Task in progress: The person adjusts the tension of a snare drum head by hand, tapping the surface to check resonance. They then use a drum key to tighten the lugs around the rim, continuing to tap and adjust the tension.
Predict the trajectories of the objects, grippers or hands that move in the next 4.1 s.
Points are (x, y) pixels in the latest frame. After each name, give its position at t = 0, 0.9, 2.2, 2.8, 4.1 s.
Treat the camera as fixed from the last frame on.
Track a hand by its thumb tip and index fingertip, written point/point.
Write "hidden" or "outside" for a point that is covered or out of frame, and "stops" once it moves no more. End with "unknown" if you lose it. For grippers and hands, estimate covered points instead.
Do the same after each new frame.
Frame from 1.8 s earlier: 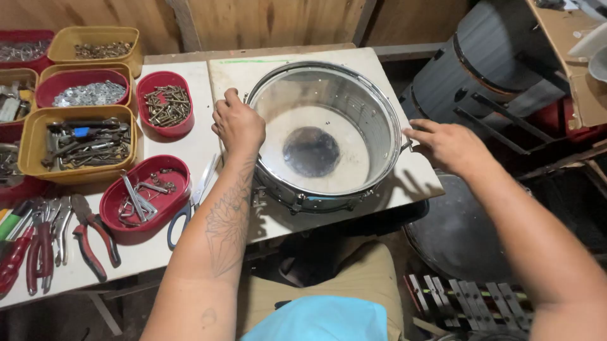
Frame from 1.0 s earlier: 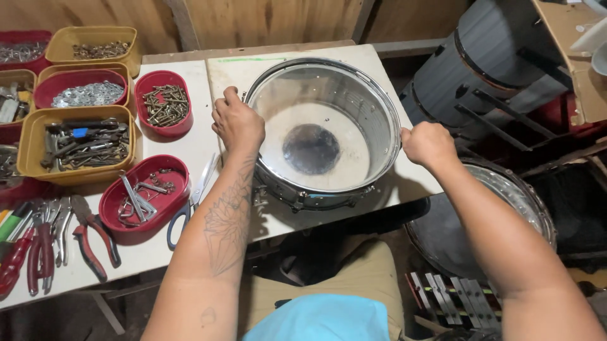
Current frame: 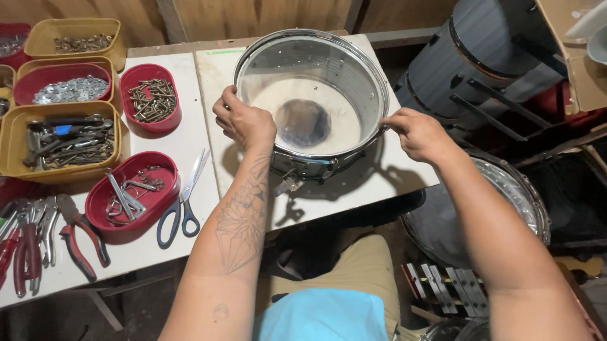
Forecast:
chrome snare drum with clear head: (311, 102) (311, 102) (305, 123) (302, 128) (306, 129)
left hand: (248, 115)/(235, 92) (249, 113)/(235, 92) (260, 118)/(256, 100) (256, 127)/(249, 104) (222, 101)/(219, 87)
right hand: (395, 128)/(383, 122) (393, 133)/(380, 117) (397, 112)/(401, 114) (388, 109)/(394, 129) (396, 135)/(390, 120)

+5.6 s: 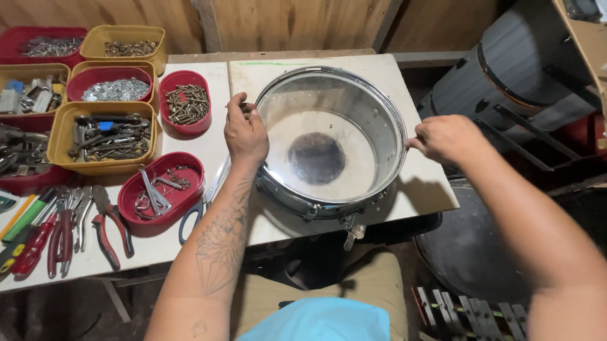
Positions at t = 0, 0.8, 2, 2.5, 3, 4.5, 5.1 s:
right hand: (409, 144)/(426, 143) (432, 141)/(410, 131) (403, 134)/(419, 141) (421, 147)/(413, 130) (404, 134)/(420, 144) (422, 149)/(414, 135) (414, 143)/(421, 136)

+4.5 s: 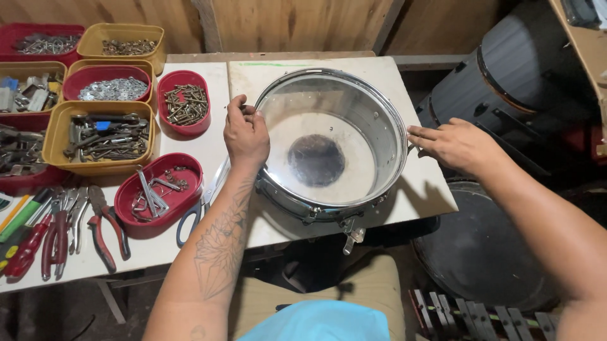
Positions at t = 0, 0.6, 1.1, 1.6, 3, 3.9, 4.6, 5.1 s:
chrome snare drum with clear head: (330, 144) (329, 142) (327, 140) (324, 139) (334, 140) (340, 150) (352, 151) (350, 150)
small metal drum key: (414, 147) (410, 144) (405, 122) (402, 158) (280, 185) (240, 106) (260, 105) (261, 108)
left hand: (256, 115)/(244, 99) (258, 114)/(245, 98) (262, 124)/(250, 107) (260, 133)/(246, 119) (281, 187)/(281, 177) (240, 108)/(239, 102) (254, 110)/(257, 108) (254, 97)/(251, 99)
right hand: (422, 152)/(414, 138) (414, 146)/(420, 139) (401, 117)/(414, 129) (405, 159)/(400, 151) (285, 186)/(294, 171) (329, 211)/(335, 213) (364, 161)/(368, 166) (361, 161)/(363, 164)

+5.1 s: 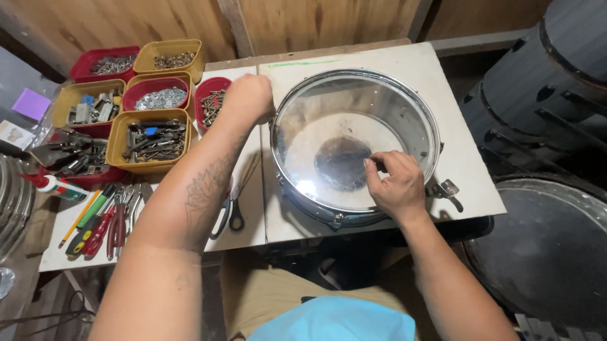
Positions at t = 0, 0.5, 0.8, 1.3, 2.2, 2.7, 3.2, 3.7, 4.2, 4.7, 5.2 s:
small metal drum key: (274, 109) (276, 112) (276, 113) (276, 112) (276, 109) (277, 115) (277, 113) (278, 110) (277, 115) (276, 119) (288, 127)
left hand: (265, 99)/(263, 100) (270, 107)/(268, 113) (281, 113)/(262, 104) (266, 106)/(256, 99) (275, 107)/(255, 102) (282, 115)/(261, 108) (279, 111)/(282, 112) (283, 114)/(261, 116) (275, 112)/(274, 106) (263, 125)/(272, 117) (283, 131)/(285, 131)
right hand: (368, 159)/(370, 161) (368, 157)/(371, 159) (368, 157)/(373, 159) (368, 158)/(372, 160) (369, 156)/(373, 158) (370, 157)/(372, 159) (368, 157)/(372, 159) (368, 157)/(373, 159) (368, 158)/(371, 159) (387, 141)/(391, 144) (388, 153)/(395, 141)

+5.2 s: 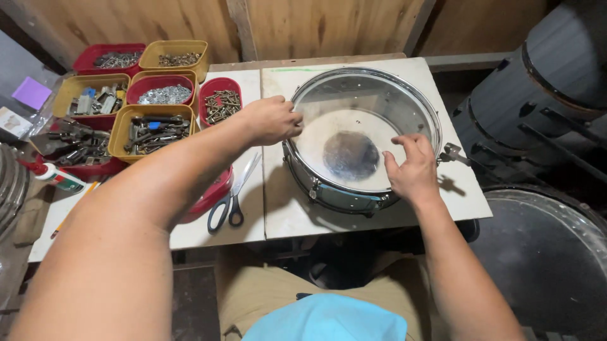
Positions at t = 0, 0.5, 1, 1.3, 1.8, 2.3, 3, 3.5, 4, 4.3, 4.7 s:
left hand: (289, 130)/(291, 130) (293, 125)/(277, 120) (290, 126)/(291, 123) (292, 127)/(291, 126) (290, 127)/(276, 126) (287, 125)/(289, 122) (294, 121)/(279, 123) (279, 126)/(275, 129) (298, 119)/(275, 131) (295, 127)/(274, 126) (283, 128)/(279, 121)
right hand: (388, 155)/(395, 143) (359, 156)/(368, 145) (363, 154)/(371, 147) (362, 155)/(371, 147) (363, 154)/(371, 149) stops

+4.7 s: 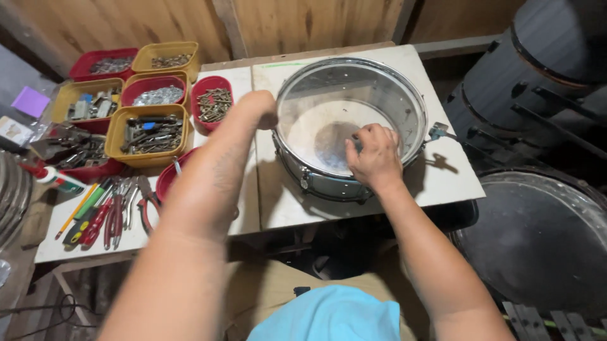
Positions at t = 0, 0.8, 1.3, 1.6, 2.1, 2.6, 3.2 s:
chrome snare drum with clear head: (350, 128) (350, 126) (350, 125) (350, 125) (348, 123) (336, 118) (328, 135)
small metal drum key: hidden hidden (307, 156) (309, 159) (304, 164) (342, 167) (395, 170)
left hand: (272, 122)/(268, 115) (270, 108)/(262, 110) (308, 157)/(301, 159) (309, 160)/(307, 159) (282, 156)/(287, 147) (342, 168)/(333, 166) (337, 168)/(331, 161)
right hand: (348, 144)/(355, 139) (349, 143)/(356, 139) (348, 142)/(355, 139) (349, 142)/(355, 138) (330, 163)/(334, 155) (382, 144)/(380, 133) (394, 187)/(394, 172)

